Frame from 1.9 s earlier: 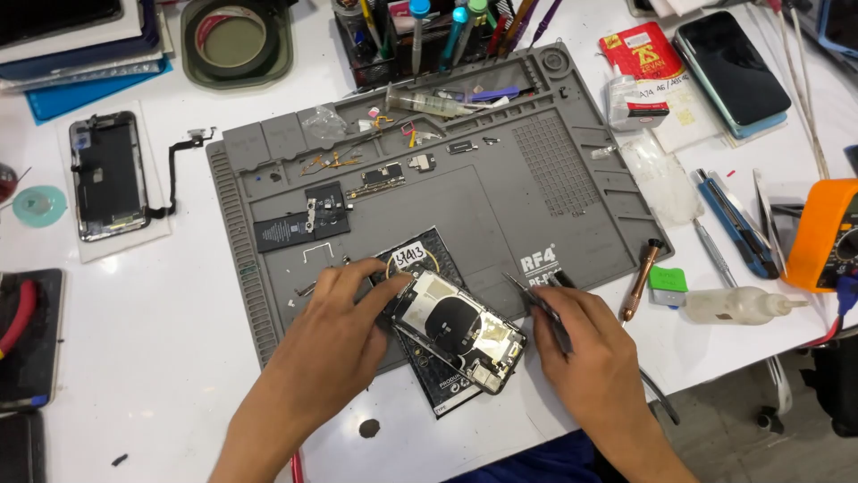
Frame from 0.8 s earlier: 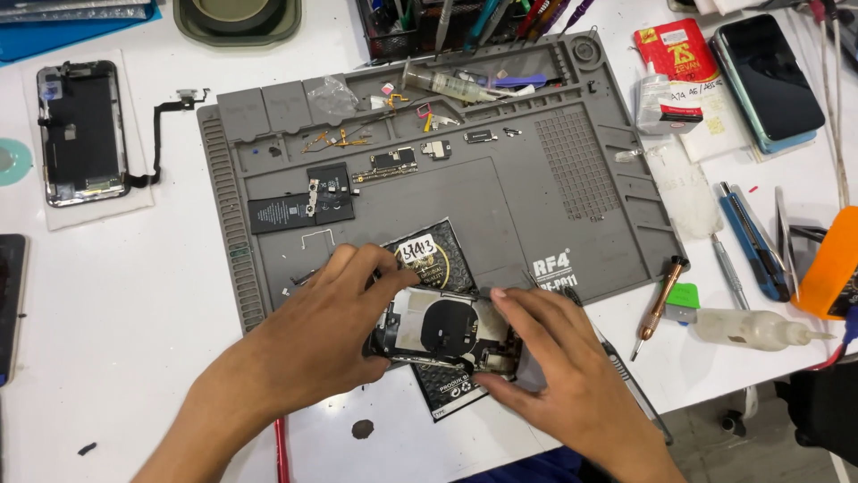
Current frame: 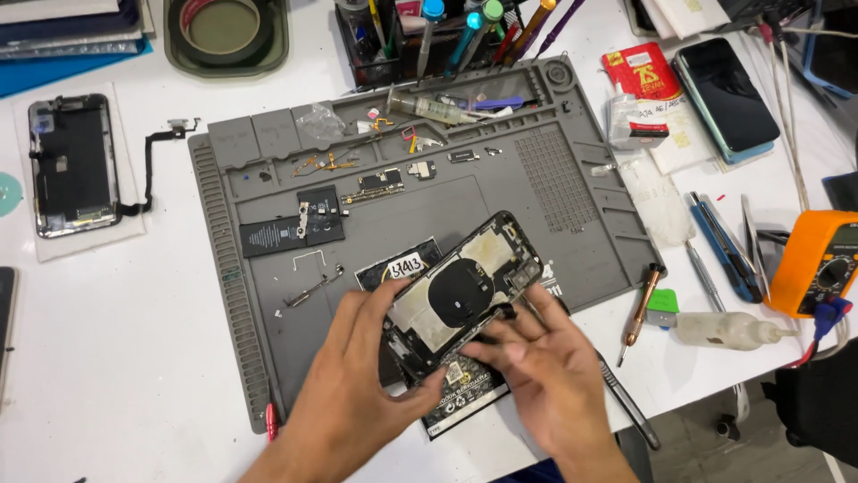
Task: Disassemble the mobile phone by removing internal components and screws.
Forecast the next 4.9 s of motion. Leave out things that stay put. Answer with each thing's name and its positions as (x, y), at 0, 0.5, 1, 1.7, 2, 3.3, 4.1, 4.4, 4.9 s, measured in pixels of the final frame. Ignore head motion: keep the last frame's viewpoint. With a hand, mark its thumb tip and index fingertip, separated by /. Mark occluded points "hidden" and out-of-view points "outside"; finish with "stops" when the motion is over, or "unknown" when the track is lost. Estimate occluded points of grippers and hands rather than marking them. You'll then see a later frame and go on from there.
opened phone chassis: (461, 294) (457, 368) (458, 381) (456, 399) (463, 390) (543, 332) (467, 348) (458, 364) (450, 357)
flat black package with handwritten label: (433, 337) (433, 337) (433, 337) (433, 337) (433, 337) (439, 340) (443, 375) (446, 367) (440, 356)
left hand: (438, 374)/(408, 284) (435, 376)/(427, 303) (448, 403)/(434, 308) (440, 399)/(441, 311) (458, 411)/(442, 315) (406, 358)/(399, 261) (384, 389)/(359, 307) (439, 432)/(443, 290) (431, 408)/(443, 296)
right hand: (509, 353)/(523, 288) (497, 371)/(482, 290) (492, 350)/(472, 309) (473, 364)/(446, 342) (468, 357)/(442, 335) (556, 388)/(606, 287) (486, 414)/(514, 292) (485, 425)/(496, 306) (499, 410)/(524, 291)

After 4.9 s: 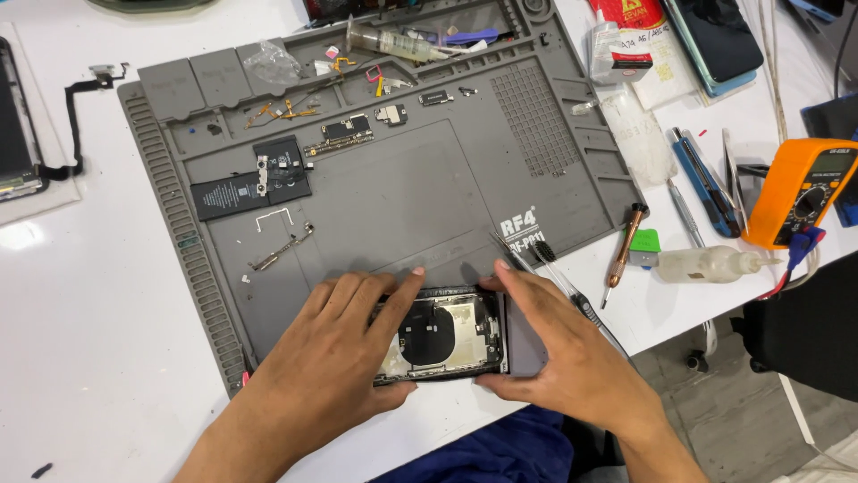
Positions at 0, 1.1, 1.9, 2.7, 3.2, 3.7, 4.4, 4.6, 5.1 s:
opened phone chassis: (428, 335) (397, 288) (402, 292) (431, 325) (425, 298) stops
flat black package with handwritten label: (417, 335) (388, 293) (391, 300) (429, 319) (420, 294) (414, 285) stops
left hand: (411, 387)/(417, 273) (396, 338)/(366, 239) (370, 349)/(381, 236) (391, 319)/(483, 267) (388, 350)/(375, 314) (424, 387)/(413, 360) (414, 373)/(404, 373) stops
right hand: (480, 384)/(501, 263) (432, 254)/(412, 191) (482, 341)/(497, 240) (405, 415)/(478, 323) (440, 404)/(520, 294) (496, 371)/(507, 360) (433, 378)/(441, 361) (435, 374)/(439, 363) (541, 233)/(548, 219)

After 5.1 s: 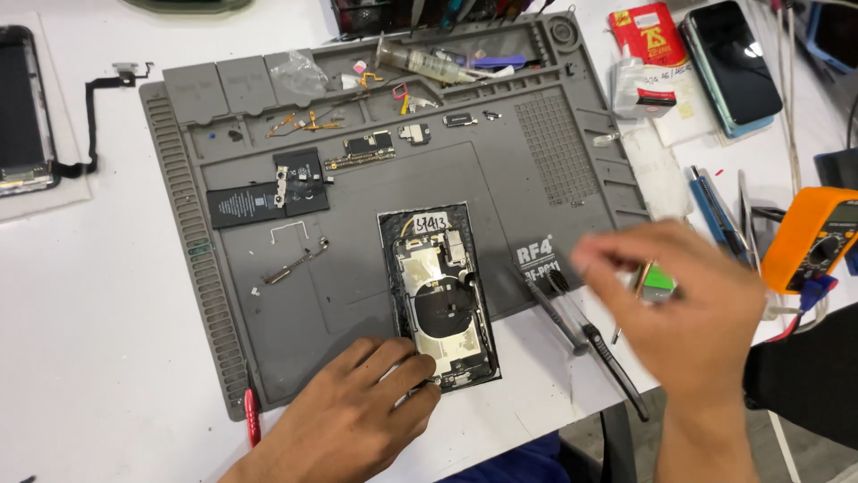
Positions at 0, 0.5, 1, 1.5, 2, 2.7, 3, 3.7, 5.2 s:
tiny black phone part: (492, 114) (493, 114) (492, 115) (507, 146) (453, 367) (452, 375) (449, 375) (454, 367) (451, 364)
left hand: (428, 385)/(422, 393) (424, 386)/(428, 392) (425, 387)/(429, 390) (452, 417)/(427, 397) (450, 390)/(435, 377) (441, 382)/(432, 384) (448, 381)/(444, 378) (443, 375)/(438, 371) (433, 374)/(440, 362)
right hand: (570, 258)/(578, 245) (501, 124)/(498, 114) (506, 115)/(500, 106) (514, 162)/(511, 157) (464, 366)/(447, 350) (461, 382)/(453, 357) (457, 382)/(449, 359) (466, 373)/(461, 352) (463, 370)/(463, 360)

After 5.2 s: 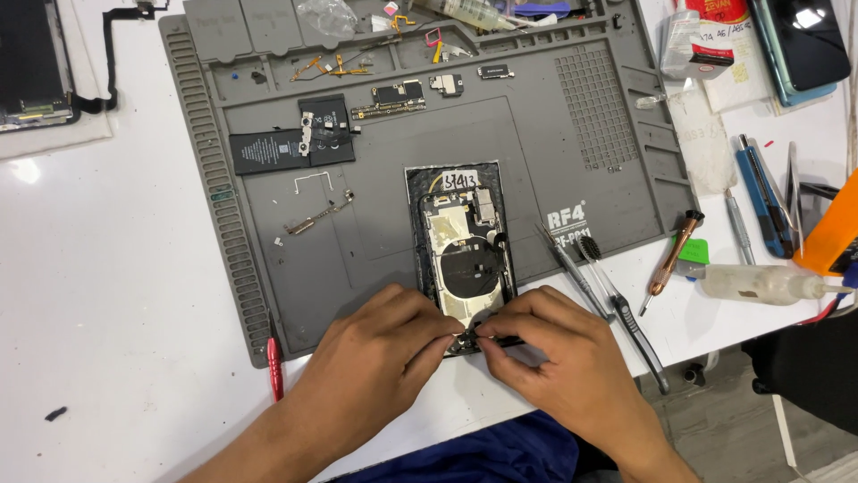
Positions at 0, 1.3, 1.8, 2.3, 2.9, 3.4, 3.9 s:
left hand: (450, 344)/(457, 332) (435, 343)/(436, 358) stops

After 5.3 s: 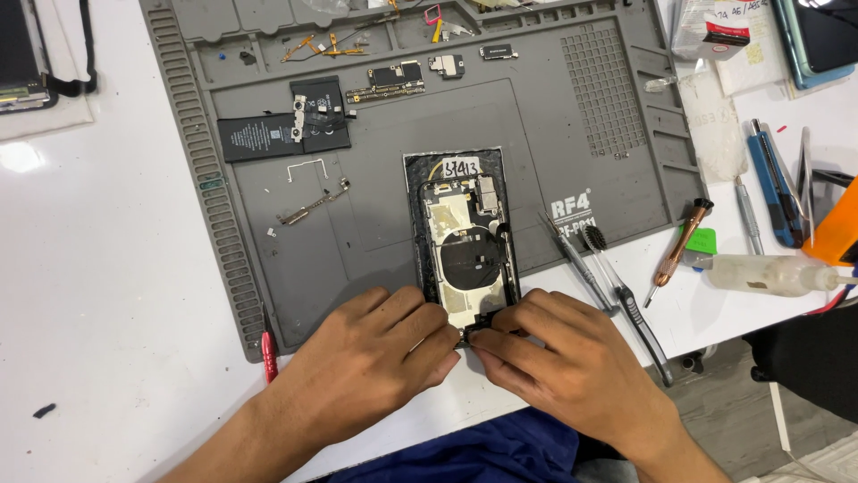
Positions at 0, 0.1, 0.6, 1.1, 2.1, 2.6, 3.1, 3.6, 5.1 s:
left hand: (459, 340)/(435, 346) (459, 338)/(435, 347) (454, 332)/(432, 355) (456, 337)/(436, 349) (457, 336)/(437, 353) (457, 337)/(437, 353) (456, 336)/(436, 351) (458, 338)/(438, 349) (463, 356)/(449, 335)
right hand: (474, 343)/(484, 340) (474, 343)/(482, 340) (473, 345)/(482, 341) (474, 344)/(484, 341) (474, 343)/(482, 341) (475, 340)/(484, 340) (472, 345)/(480, 339) (486, 341)/(493, 332) (548, 293)/(537, 285)

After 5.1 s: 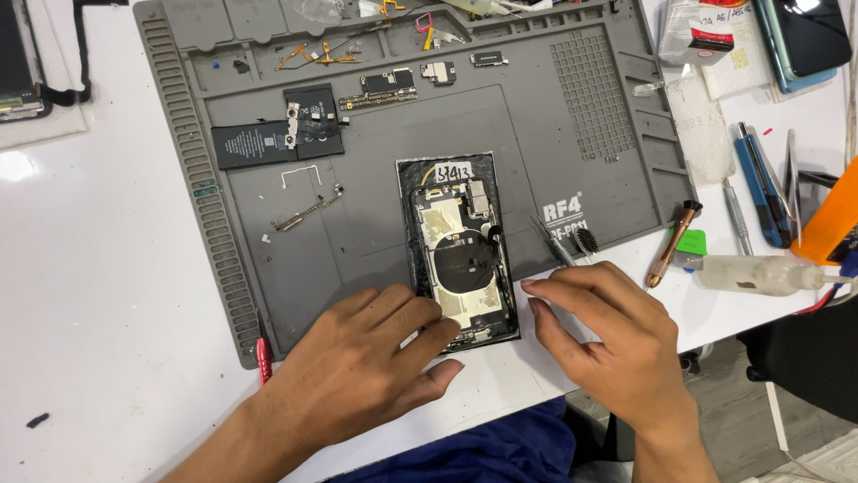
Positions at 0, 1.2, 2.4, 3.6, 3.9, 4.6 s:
small rectangular vibration motor: (488, 59) (488, 59) (488, 59) (488, 59) (488, 59) (479, 75)
left hand: (459, 356)/(445, 335) (455, 358)/(462, 329) (456, 355)/(468, 316) (338, 291)/(313, 320) (343, 294)/(319, 318) (370, 300)/(317, 337)
right hand: (542, 293)/(531, 285) (486, 352)/(501, 321) (490, 339)/(506, 300) (514, 351)/(550, 300) (549, 300)/(573, 268) (485, 89)/(482, 65)

